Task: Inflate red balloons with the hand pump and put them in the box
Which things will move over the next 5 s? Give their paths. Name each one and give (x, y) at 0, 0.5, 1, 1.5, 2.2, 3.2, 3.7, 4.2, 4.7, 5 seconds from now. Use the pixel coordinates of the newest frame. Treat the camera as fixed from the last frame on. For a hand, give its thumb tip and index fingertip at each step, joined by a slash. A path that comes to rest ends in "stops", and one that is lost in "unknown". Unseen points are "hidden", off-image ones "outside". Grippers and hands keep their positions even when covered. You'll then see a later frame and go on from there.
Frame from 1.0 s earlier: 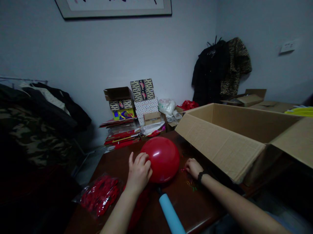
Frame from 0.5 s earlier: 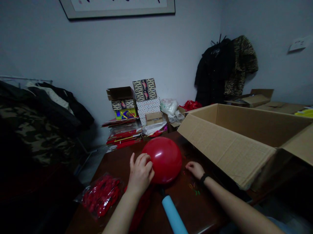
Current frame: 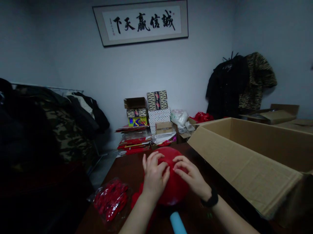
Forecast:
inflated red balloon: (169, 175) (140, 191) (138, 190) (152, 198) (158, 201) (153, 202) (166, 178) (164, 183) (163, 186) (160, 191)
pink rubber band: (183, 182) (159, 175) (156, 180) (158, 182) (162, 184) (158, 185) (154, 184) (150, 183) (146, 183) (148, 186)
left hand: (168, 167)/(169, 168) (156, 175)/(159, 175) (154, 178)/(157, 178) (158, 183)/(163, 183) (159, 187)/(162, 186) (153, 188)/(159, 186) (152, 184)/(155, 182) (149, 186)/(150, 189) (136, 175)/(138, 178) (146, 185)/(151, 182)
right hand: (176, 170)/(175, 171) (162, 177)/(160, 178) (158, 184)/(160, 186) (168, 177)/(160, 171) (161, 188)/(157, 176) (162, 187)/(159, 188) (158, 184)/(154, 184) (157, 185)/(152, 184) (160, 190)/(153, 189) (157, 185)/(154, 186)

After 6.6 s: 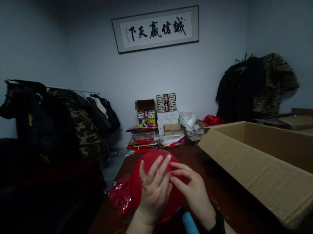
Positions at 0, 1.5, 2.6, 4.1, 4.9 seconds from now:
inflated red balloon: (157, 185) (174, 186) (169, 171) (170, 178) (170, 186)
left hand: (171, 179)/(174, 177) (170, 179)/(175, 181) (167, 180)/(168, 177) (168, 182)/(171, 178) (167, 180)/(167, 180)
right hand: (171, 177)/(170, 176) (184, 165)/(187, 169) (176, 179)/(172, 177) (176, 180)/(173, 180) (177, 179)/(176, 180)

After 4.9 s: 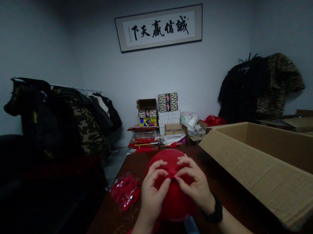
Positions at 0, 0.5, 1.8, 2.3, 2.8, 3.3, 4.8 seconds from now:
inflated red balloon: (172, 184) (170, 181) (250, 129) (253, 126) (260, 129) (280, 151) (280, 151)
left hand: (168, 178)/(168, 179) (170, 179)/(171, 179) (244, 153)/(259, 132) (274, 154)/(286, 134) (271, 155)/(274, 138) (254, 162)/(256, 148) (167, 224)/(176, 210)
right hand: (178, 178)/(177, 179) (176, 181)/(173, 177) (265, 158)/(260, 156) (292, 152)/(284, 150) (299, 146)/(284, 142) (290, 161)/(276, 150) (171, 215)/(168, 195)

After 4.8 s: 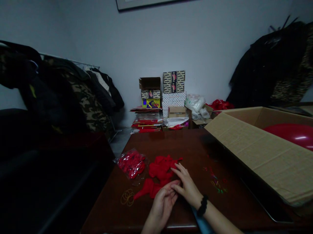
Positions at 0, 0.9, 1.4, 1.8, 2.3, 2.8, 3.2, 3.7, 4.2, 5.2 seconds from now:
blue hand pump: (202, 222) (202, 222) (202, 222) (202, 222) (202, 222) (196, 192) (187, 180) (189, 172) (196, 190) (196, 191)
deflated red balloon: (165, 178) (165, 178) (165, 178) (165, 178) (172, 172) (179, 170) (167, 167) (167, 161) (164, 165) (172, 162)
left hand: (170, 192)/(178, 182) (159, 179)/(162, 171) (163, 174)/(171, 171) (170, 176)/(173, 173) (175, 175)/(178, 174) (181, 176)/(183, 175) (162, 166)/(163, 165) (158, 162)/(160, 159) (155, 156)/(156, 152) (167, 159)/(172, 158)
right hand: (173, 185)/(171, 169) (178, 182)/(178, 167) (177, 178)/(173, 176) (179, 167)/(180, 169) (178, 183)/(176, 176) (189, 194)/(194, 187) (180, 193)/(183, 186) (188, 185)/(187, 178) (200, 207)/(196, 192) (200, 208)/(196, 194)

